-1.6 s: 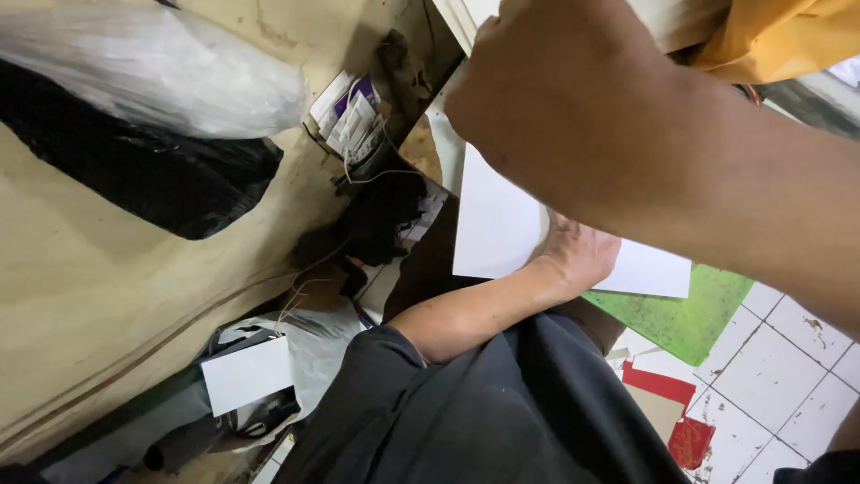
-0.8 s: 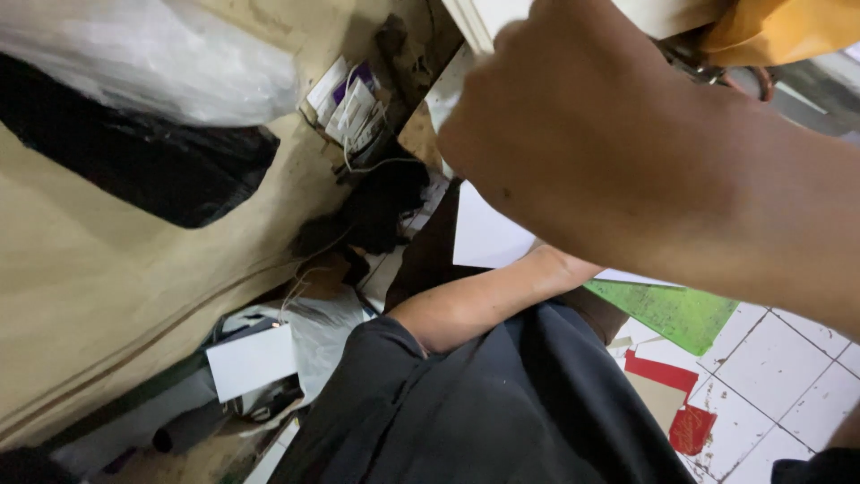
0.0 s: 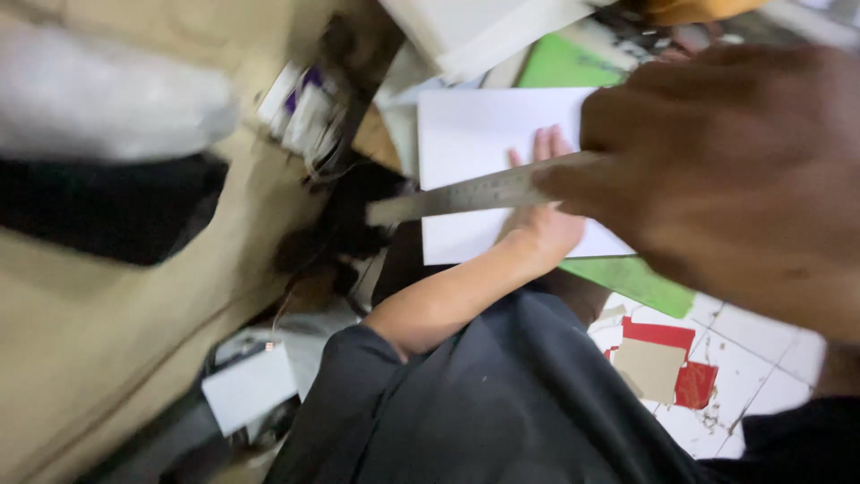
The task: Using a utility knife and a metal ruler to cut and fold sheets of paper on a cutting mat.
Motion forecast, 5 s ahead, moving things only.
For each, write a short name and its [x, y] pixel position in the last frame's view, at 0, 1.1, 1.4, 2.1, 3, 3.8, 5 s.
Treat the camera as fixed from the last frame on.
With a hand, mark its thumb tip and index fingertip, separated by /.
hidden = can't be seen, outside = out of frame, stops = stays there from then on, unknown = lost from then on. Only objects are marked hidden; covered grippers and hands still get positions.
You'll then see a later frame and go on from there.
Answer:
short steel ruler: [517, 187] [598, 191] [586, 185] stops
left hand: [574, 195]/[559, 143] [566, 200]/[564, 139] [579, 198]/[583, 115] [572, 195]/[594, 109] stops
right hand: [593, 171]/[574, 188] [587, 283]/[612, 254] [578, 282]/[599, 251] [578, 292]/[605, 263] [579, 292]/[606, 264] [583, 298]/[597, 275] [584, 296]/[594, 275]

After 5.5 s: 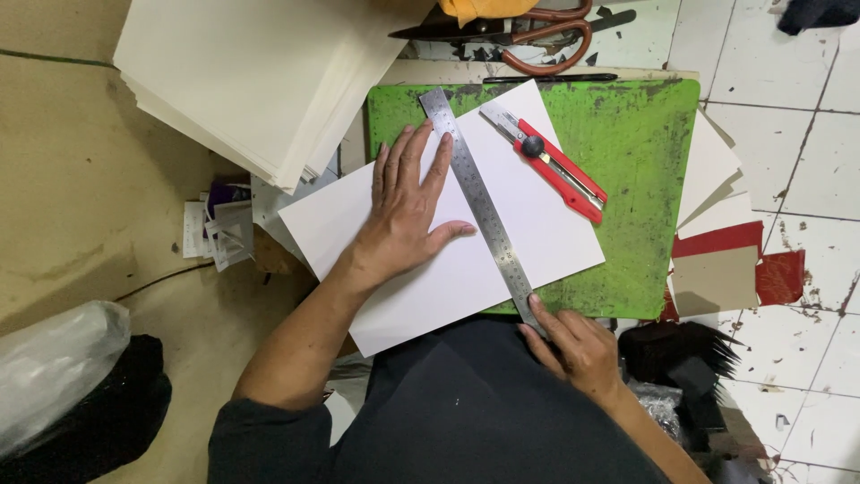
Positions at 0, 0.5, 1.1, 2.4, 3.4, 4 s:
red utility knife: [547, 161] [547, 161] [547, 161] [540, 159] [490, 170] [488, 167]
left hand: [476, 230]/[450, 138] [476, 230]/[451, 137] [476, 230]/[451, 137] [498, 236]/[452, 140] [485, 244]/[456, 156] [488, 247]/[456, 154]
right hand: [526, 326]/[528, 303] [528, 324]/[531, 301] [529, 325]/[530, 302] [539, 183]/[563, 143] [489, 243]/[491, 156] [486, 254]/[487, 150]

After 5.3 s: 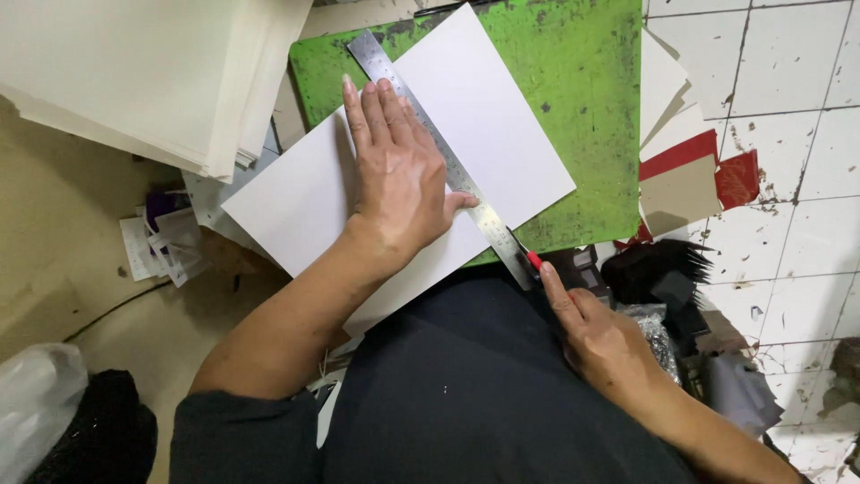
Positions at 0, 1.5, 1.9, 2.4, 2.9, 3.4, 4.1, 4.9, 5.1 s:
red utility knife: [543, 273] [468, 168] [538, 268] [555, 214] [431, 110] [428, 107] [515, 235] [500, 173] [520, 145]
left hand: [478, 203]/[407, 96] [463, 198]/[402, 103] [477, 201]/[404, 97] [478, 203]/[406, 96] [457, 200]/[400, 104] [456, 197]/[399, 104] [470, 203]/[402, 105] stops
right hand: [580, 329]/[549, 271] [495, 220]/[468, 160] [573, 325]/[542, 263] [575, 279]/[562, 209] [451, 191]/[429, 92] [453, 198]/[427, 90] [546, 292]/[516, 229] [527, 221]/[506, 164] [528, 192]/[513, 132]

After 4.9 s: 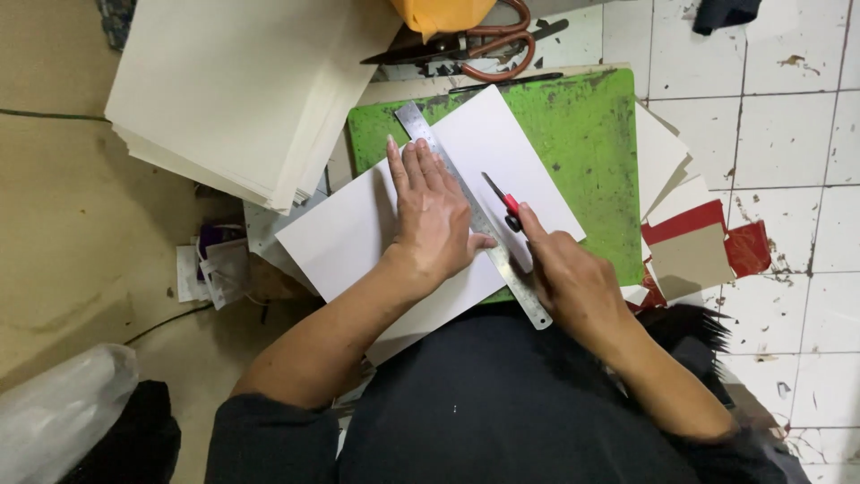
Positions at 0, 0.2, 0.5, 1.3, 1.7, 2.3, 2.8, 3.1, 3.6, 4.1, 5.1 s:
red utility knife: [520, 216] [538, 194] [473, 171] [496, 219] [551, 308] [544, 236] [456, 157] [458, 163] [540, 289] [572, 286] [492, 216]
left hand: [495, 243]/[438, 160] [493, 242]/[437, 162] [479, 236]/[436, 159] [478, 238]/[438, 158] [496, 244]/[437, 155] [497, 242]/[437, 153] [470, 234]/[435, 157] [468, 231]/[436, 157] [495, 243]/[437, 155] [497, 242]/[438, 152] [477, 235]/[435, 158]
right hand: [543, 260]/[525, 209] [545, 235]/[532, 183] [479, 229]/[475, 159] [512, 265]/[495, 212] [584, 368]/[558, 309] [571, 295]/[550, 233] [475, 229]/[459, 147] [475, 231]/[461, 159] [566, 340]/[543, 285] [599, 346]/[574, 277] [516, 260]/[492, 211]

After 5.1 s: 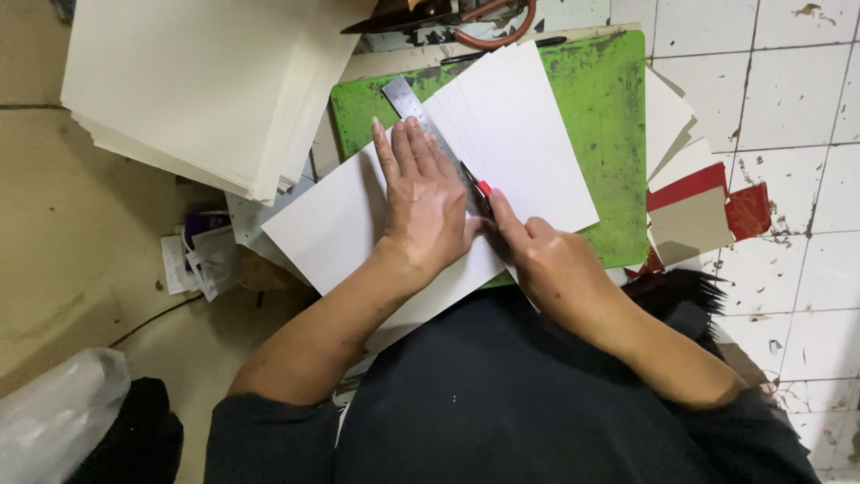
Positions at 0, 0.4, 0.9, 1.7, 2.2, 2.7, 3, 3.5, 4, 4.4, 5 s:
red utility knife: [493, 200] [546, 283] [561, 237] [479, 185] [552, 294] [468, 139] [446, 137] [582, 140] [599, 121] stops
bundle of narrow white paper strips: [515, 147] [515, 147] [515, 147] [515, 147] [515, 147] [515, 147] [515, 147] [515, 147] [501, 149] [492, 156] [532, 145]
left hand: [477, 219]/[431, 139] [492, 225]/[430, 135] [498, 229]/[432, 134] [471, 220]/[429, 138] [496, 226]/[429, 130] [474, 222]/[429, 138] [470, 218]/[427, 138] [492, 226]/[430, 138] [503, 228]/[434, 137] [496, 226]/[431, 136] [493, 229]/[429, 138]
right hand: [519, 246]/[493, 194] [579, 337]/[550, 279] [586, 304]/[565, 237] [507, 232]/[481, 178] [589, 349]/[557, 289] [485, 195]/[474, 129] [471, 185]/[448, 128] [595, 192]/[580, 133] [560, 174]/[576, 136] [526, 201]/[559, 134] [579, 196]/[580, 159]

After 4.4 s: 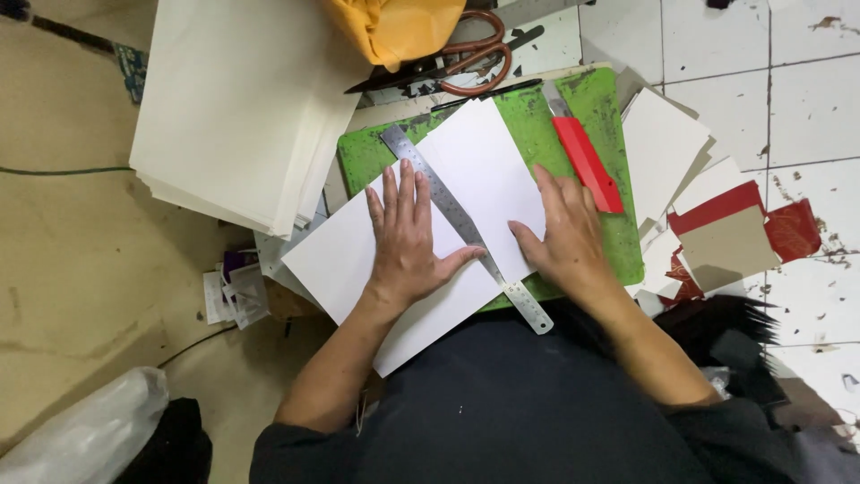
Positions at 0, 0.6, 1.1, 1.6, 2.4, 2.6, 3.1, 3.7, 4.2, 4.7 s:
short steel ruler: [466, 230] [466, 230] [466, 230] [466, 230] [466, 230] [462, 237] [536, 184] [541, 188] [539, 161] [539, 161]
stack of white paper sheets: [394, 269] [394, 269] [394, 269] [394, 269] [394, 269] [394, 269] [397, 266] [405, 255] [437, 233] [436, 234]
bundle of narrow white paper strips: [489, 188] [524, 176] [515, 175] [763, 247] [661, 161] stops
left hand: [486, 251]/[423, 174] [482, 254]/[421, 176] [491, 258]/[431, 179] [481, 257]/[430, 178] [484, 254]/[433, 174] [461, 242]/[408, 178] [388, 230]/[341, 195] [360, 224]/[337, 221] [379, 215]/[343, 191] [337, 211]/[330, 212]
right hand: [517, 228]/[540, 166] [559, 220]/[557, 187] [569, 225]/[571, 199] [797, 274]/[813, 264] [690, 266]/[698, 259] [558, 322]/[572, 299] [578, 300]/[591, 288] [574, 291]/[576, 275] [511, 240]/[501, 240] [523, 236]/[508, 218]

